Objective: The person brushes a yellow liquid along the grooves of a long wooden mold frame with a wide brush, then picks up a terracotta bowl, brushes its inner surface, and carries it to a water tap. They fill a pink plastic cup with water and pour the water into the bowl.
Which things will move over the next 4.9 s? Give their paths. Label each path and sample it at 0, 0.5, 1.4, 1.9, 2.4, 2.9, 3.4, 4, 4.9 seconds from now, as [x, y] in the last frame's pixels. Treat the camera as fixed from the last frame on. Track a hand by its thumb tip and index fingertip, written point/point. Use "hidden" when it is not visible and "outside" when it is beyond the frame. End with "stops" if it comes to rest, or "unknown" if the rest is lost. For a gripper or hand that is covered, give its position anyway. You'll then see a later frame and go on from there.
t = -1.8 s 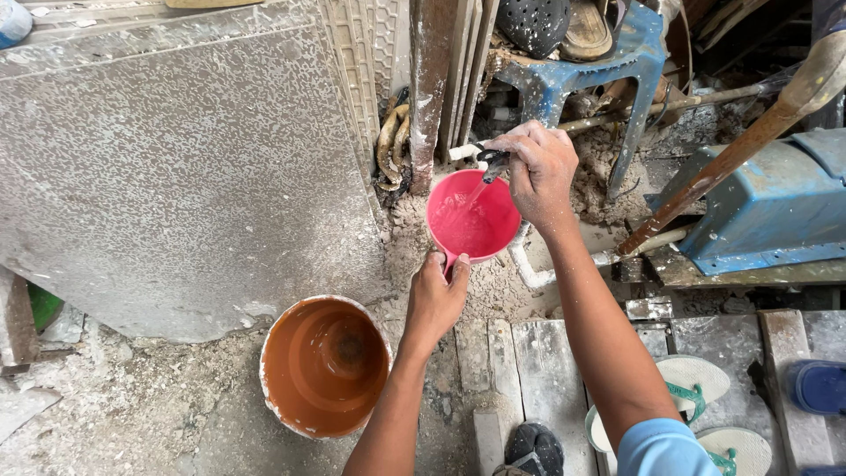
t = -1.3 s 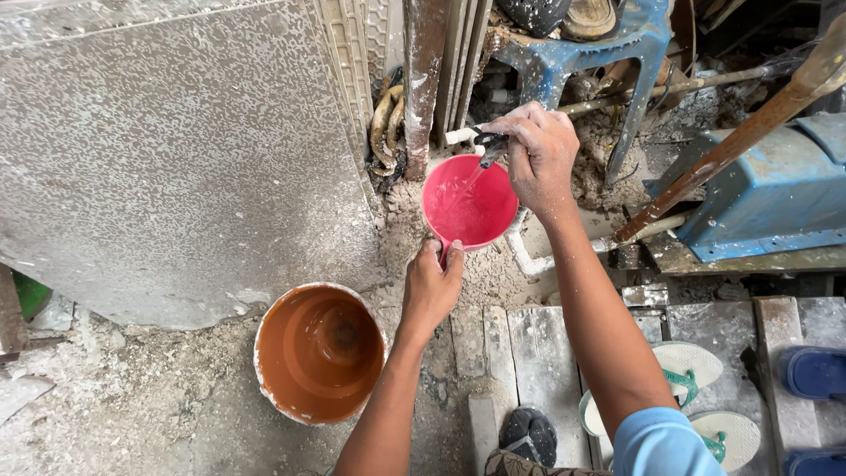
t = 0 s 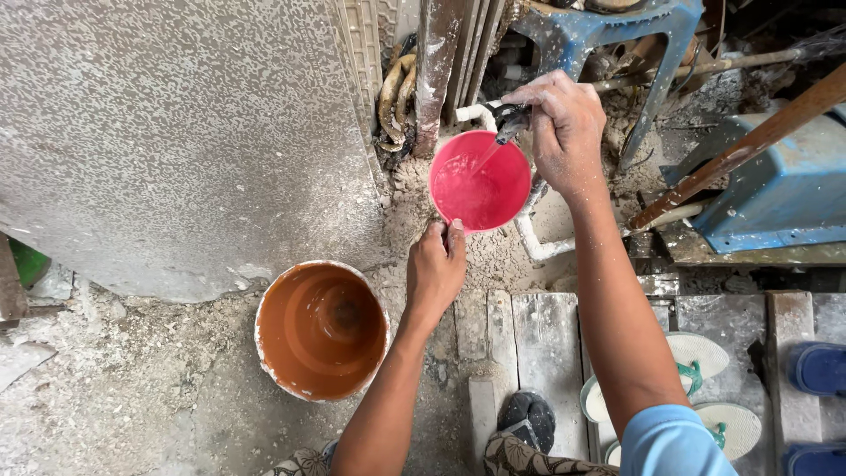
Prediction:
pink plastic cup with handle: [480, 180] [474, 182] [471, 181] [472, 181] [470, 185] [471, 185] [468, 183] [470, 192] [467, 197]
left hand: [458, 225]/[454, 243] [454, 226]/[452, 242] [451, 227]/[454, 242] [453, 226]/[452, 241] [452, 227]/[451, 240] [452, 232]/[453, 244] [448, 231]/[451, 246] [450, 234]/[448, 249] [449, 240]/[447, 253]
right hand: [541, 102]/[512, 101] [538, 105]/[511, 102] [540, 108]/[510, 102] [536, 106]/[508, 101] [534, 110]/[509, 103] [534, 114]/[508, 104] [535, 111]/[509, 102] [536, 115]/[508, 108] [533, 119]/[507, 110]

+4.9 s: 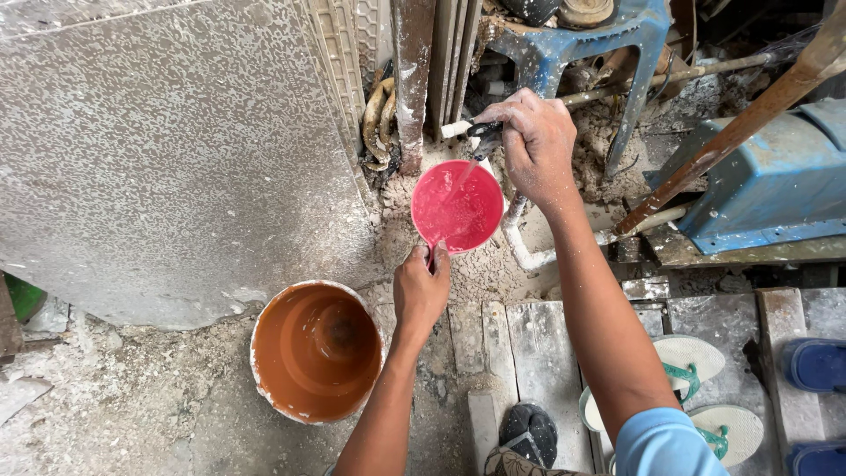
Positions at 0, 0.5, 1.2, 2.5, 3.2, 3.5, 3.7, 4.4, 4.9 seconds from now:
pink plastic cup with handle: [456, 206] [458, 203] [455, 203] [457, 203] [455, 203] [453, 204] [452, 205] [454, 206] [440, 220]
metal water tap: [486, 139] [485, 138] [485, 139] [484, 138] [483, 137] [482, 138] [483, 137] [482, 138] [515, 124]
left hand: [440, 249]/[440, 262] [441, 249]/[442, 264] [439, 246]/[440, 262] [442, 248]/[442, 262] [441, 243]/[440, 259] [439, 245]/[440, 261] [439, 245]/[440, 262] [439, 248]/[441, 262] [425, 264]/[421, 278]
right hand: [512, 128]/[486, 120] [511, 128]/[484, 120] [511, 129]/[484, 121] [510, 126]/[483, 117] [512, 128]/[483, 118] [509, 125]/[482, 120] [510, 122]/[481, 117] [515, 124]/[485, 125] [549, 121]/[534, 140]

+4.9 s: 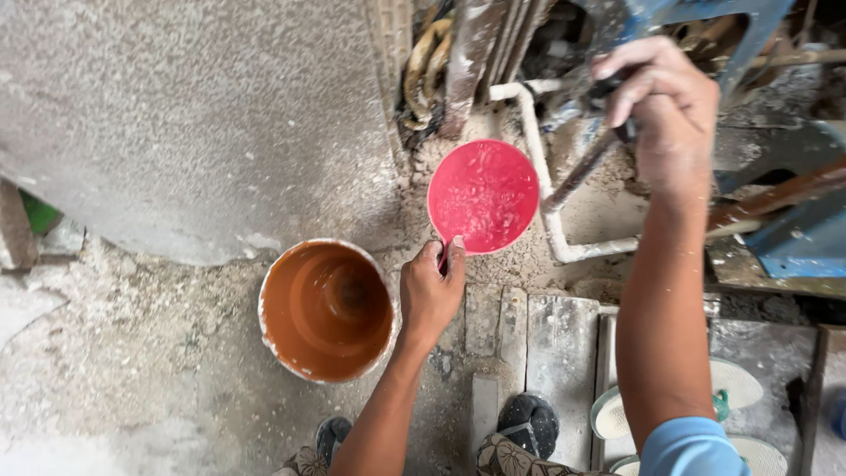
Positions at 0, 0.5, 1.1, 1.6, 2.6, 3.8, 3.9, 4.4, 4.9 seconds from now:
pink plastic cup with handle: [482, 196] [366, 251] [317, 311] [265, 306] [291, 280] [508, 167] [505, 168] [520, 164] [518, 163]
terracotta bowl: [326, 311] [326, 311] [341, 302] [336, 298] [296, 314] [295, 324] stops
metal water tap: [601, 95] hidden hidden hidden hidden [560, 108] [558, 108] [565, 102] [570, 102]
left hand: [459, 243]/[451, 257] [337, 297]/[332, 315] [305, 346]/[287, 361] [267, 341]/[230, 341] [248, 319]/[253, 313] [496, 227]/[486, 225] [494, 229]/[484, 232] [509, 225]/[502, 234] [506, 222]/[501, 226]
right hand: [645, 98]/[621, 119] [490, 290]/[486, 297] [403, 303]/[407, 278] [403, 307]/[412, 269] [355, 303]/[366, 267] [531, 100]/[562, 86] [530, 99]/[563, 84] [538, 95]/[572, 77] [572, 83]/[570, 75]

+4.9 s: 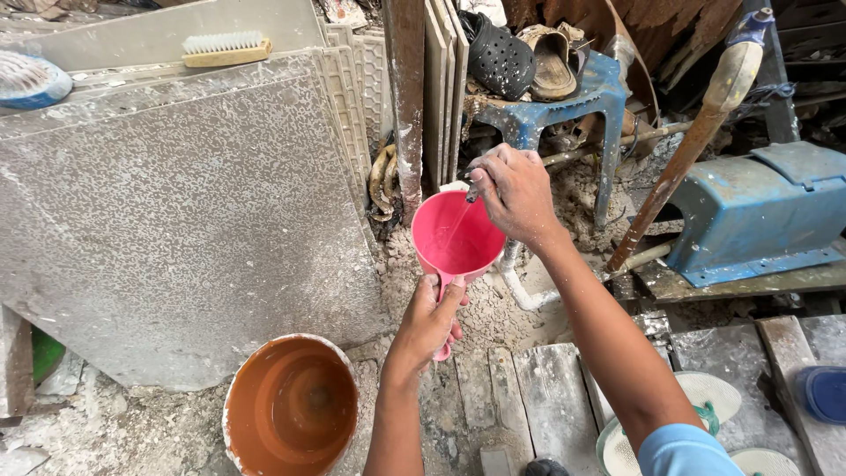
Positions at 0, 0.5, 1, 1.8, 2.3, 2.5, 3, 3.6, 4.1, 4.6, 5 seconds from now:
left hand: [458, 279]/[458, 287] [458, 276]/[461, 286] [460, 277]/[462, 288] [463, 275]/[464, 288] [457, 273]/[458, 287] [458, 274]/[460, 289] [459, 276]/[460, 294] [455, 276]/[457, 295] [453, 277]/[453, 296] [448, 279]/[449, 300] [442, 281]/[446, 304]
right hand: [475, 173]/[474, 169] [484, 161]/[480, 162] [484, 160]/[477, 157] [486, 163]/[479, 162] [486, 164]/[477, 162] [485, 162]/[479, 161] [487, 161]/[479, 162] [488, 162]/[479, 164] [488, 165]/[479, 166] [490, 160]/[481, 163] [497, 166]/[472, 168]

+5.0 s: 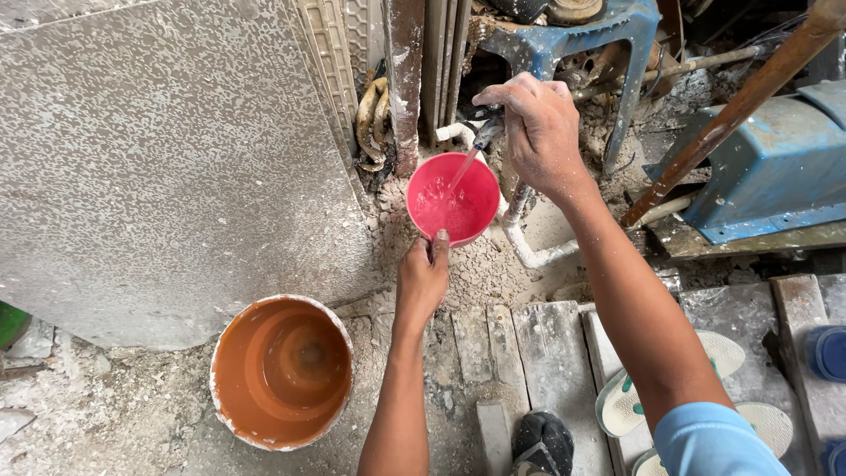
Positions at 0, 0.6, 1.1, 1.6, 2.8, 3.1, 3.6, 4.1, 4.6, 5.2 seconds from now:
pink plastic cup with handle: [452, 198] [454, 196] [456, 199] [457, 203] [452, 205] [448, 203] [435, 200] [441, 202] stops

